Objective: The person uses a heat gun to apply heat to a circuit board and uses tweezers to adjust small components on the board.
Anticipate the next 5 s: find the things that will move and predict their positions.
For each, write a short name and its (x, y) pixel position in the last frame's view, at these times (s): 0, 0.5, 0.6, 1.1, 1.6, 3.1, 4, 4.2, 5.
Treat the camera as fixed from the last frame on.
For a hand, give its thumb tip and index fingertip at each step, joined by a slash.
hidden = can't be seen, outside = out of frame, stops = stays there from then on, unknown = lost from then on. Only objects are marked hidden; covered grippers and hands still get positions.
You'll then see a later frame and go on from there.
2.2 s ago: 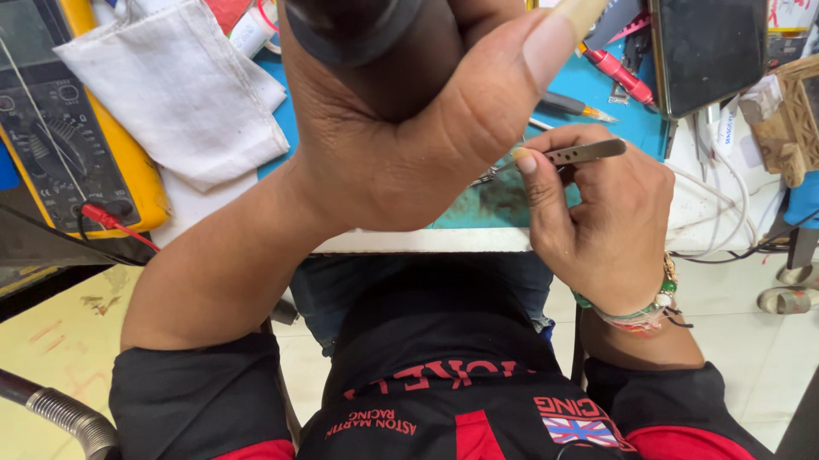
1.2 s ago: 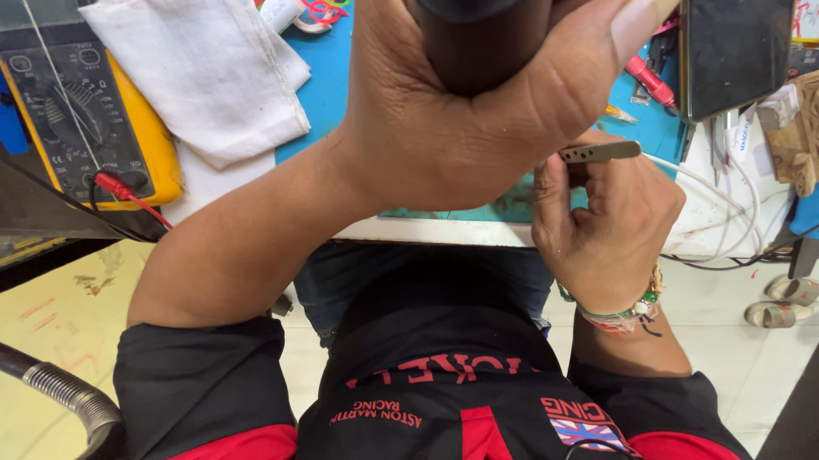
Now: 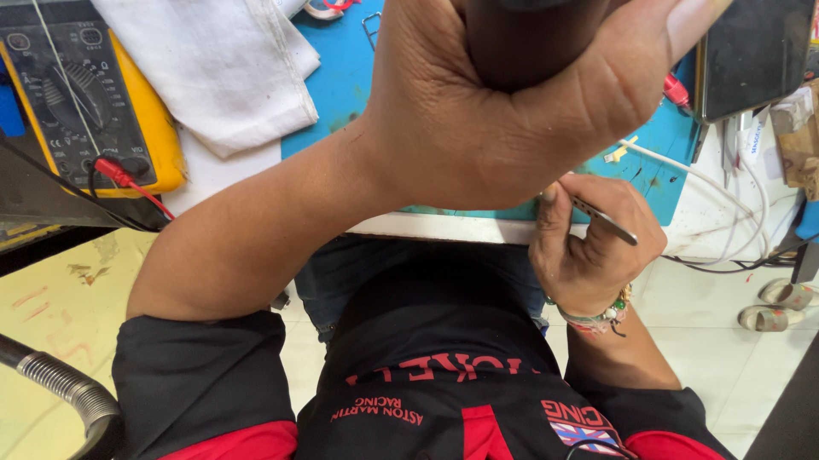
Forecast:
black heat gun with hose: (532, 36) (516, 41) (511, 42) (508, 35) (509, 28) (521, 35) (533, 37) (535, 37) (524, 30)
metal tweezers: (589, 210) (611, 210) (610, 209) (604, 207) (601, 206) (599, 206) (616, 192) (610, 183) hidden
left hand: (653, 51)/(648, 52) (648, 49)/(652, 26) (649, 49)/(651, 26) (643, 46)/outside (633, 30)/(591, 80) (646, 43)/(632, 45) (648, 62)/(644, 37) (647, 71)/(649, 39) (633, 46)/(619, 56)
right hand: (559, 176)/(572, 176) (584, 184)/(596, 178) (584, 185)/(596, 177) (576, 181)/(590, 176) (574, 181)/(590, 178) (570, 182)/(586, 176) (574, 165)/(587, 172) (573, 160)/(586, 167) (553, 124)/(584, 128)

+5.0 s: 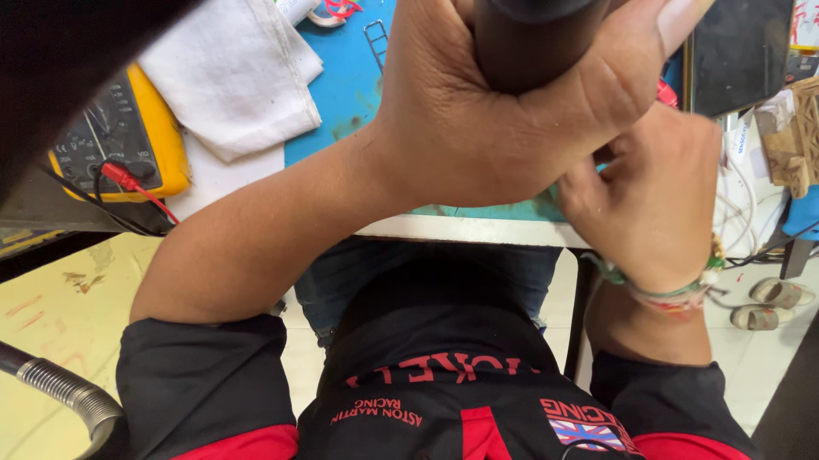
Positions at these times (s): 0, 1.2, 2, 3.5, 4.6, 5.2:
black heat gun with hose: (537, 38) (546, 40) (546, 45) (547, 50) (553, 46) (553, 36)
left hand: (645, 55)/(631, 65) (656, 55)/(614, 95) (649, 69)/(614, 89) (654, 78)/(614, 97) (656, 69)/(661, 37) (657, 55)/(612, 89)
right hand: (558, 128)/(588, 133) (559, 127)/(596, 148) (556, 143)/(580, 164) (554, 150)/(581, 177) (558, 151)/(583, 176) (553, 157)/(585, 173)

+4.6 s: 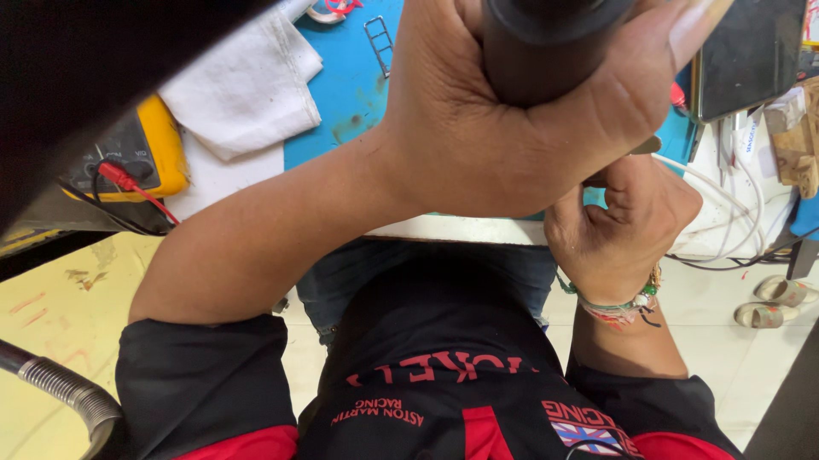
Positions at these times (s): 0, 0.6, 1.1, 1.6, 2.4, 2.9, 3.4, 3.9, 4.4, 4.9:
black heat gun with hose: (550, 45) (550, 35) outside outside (560, 31) (553, 31) (555, 35) (562, 36) stops
metal tweezers: (640, 146) (628, 153) (638, 145) (629, 151) (614, 153) (612, 154) (613, 161) (615, 165) stops
left hand: (653, 68)/(659, 36) (655, 54)/(609, 88) (656, 62)/(632, 62) (651, 64)/(618, 60) (658, 50)/(634, 67) (642, 54)/(632, 38) (643, 59)/(634, 44) (657, 58)/(651, 42) (643, 65)/(654, 52) (636, 66)/(638, 66)
right hand: (557, 151)/(582, 176) (552, 157)/(583, 173) (574, 170)/(591, 174) (585, 163)/(581, 153) (554, 153)/(579, 174) (551, 154)/(577, 171) (544, 155)/(574, 165) (541, 161)/(574, 171) stops

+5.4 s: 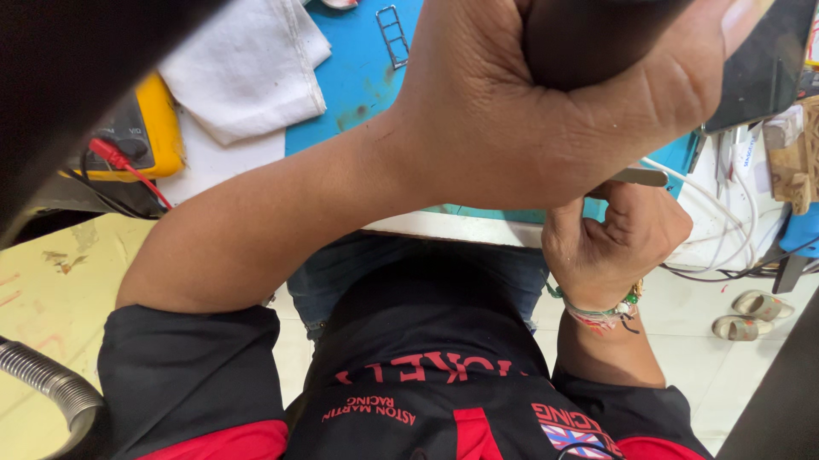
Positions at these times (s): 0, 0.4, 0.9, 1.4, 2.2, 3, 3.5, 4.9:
metal tweezers: (624, 176) (621, 178) (628, 181) (627, 180) (622, 183) (618, 191) (614, 198) (609, 202)
left hand: (709, 63)/(663, 89) (709, 63)/(664, 89) (685, 80)/(682, 69) (688, 80)/(679, 76) (684, 72)/(680, 73) (690, 83)/(675, 91) (709, 77)/(670, 100) (685, 98)/(654, 91)
right hand: (552, 165)/(582, 185) (550, 167)/(582, 167) (548, 170)/(582, 182) (548, 167)/(579, 181) (549, 170)/(584, 171) stops

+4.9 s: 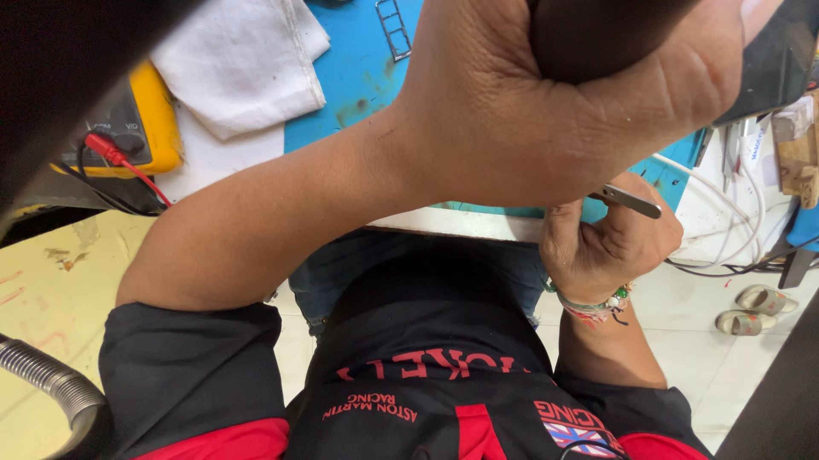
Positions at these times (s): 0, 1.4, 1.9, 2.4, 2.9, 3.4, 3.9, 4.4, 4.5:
left hand: (698, 85)/(663, 78) (716, 59)/(669, 73) (720, 54)/(683, 68) (734, 48)/(672, 66) (744, 34)/(671, 70) (745, 26)/(664, 84) (734, 23)/(663, 84) (713, 39)/(663, 87) (712, 43)/(663, 90)

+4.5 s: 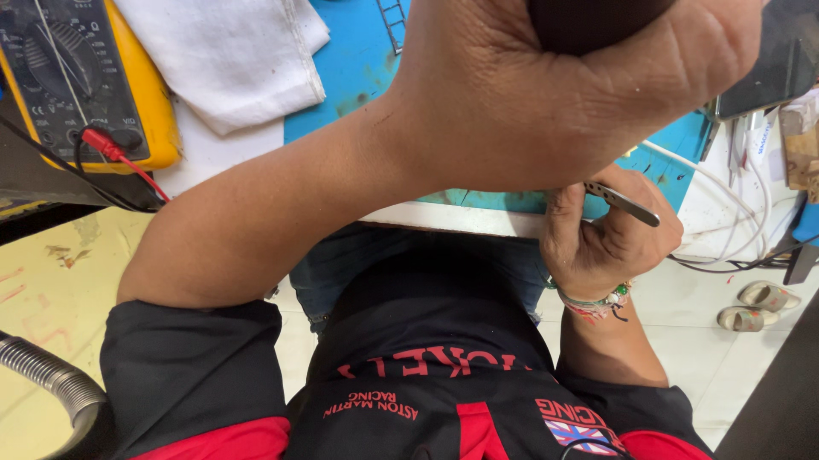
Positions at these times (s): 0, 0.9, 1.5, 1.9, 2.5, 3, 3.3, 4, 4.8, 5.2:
black heat gun with hose: (596, 22) (589, 17) (594, 20) (585, 17) (578, 13) (584, 18) (592, 19) (506, 7) (517, 11) hidden
metal tweezers: (607, 194) (607, 194) (606, 193) (606, 193) (604, 192) (602, 195) (617, 203) (639, 188) (631, 188) (651, 185)
left hand: (723, 31)/(671, 81) (719, 37)/(669, 84) (713, 20)/(667, 69) (701, 57)/(734, 61) (645, 31)/(718, 9) (702, 51)/(744, 42) (703, 54)/(757, 44) (682, 60)/(722, 54) (689, 65)/(690, 66) (681, 60)/(667, 69)
right hand: (571, 168)/(585, 157) (574, 164)/(584, 159) (570, 164)/(580, 159) (572, 163)/(582, 160) (572, 161)/(582, 161) (567, 165)/(582, 165) (581, 169)/(588, 166) (598, 163)/(614, 157) (593, 163)/(609, 155) (609, 159)/(628, 155)

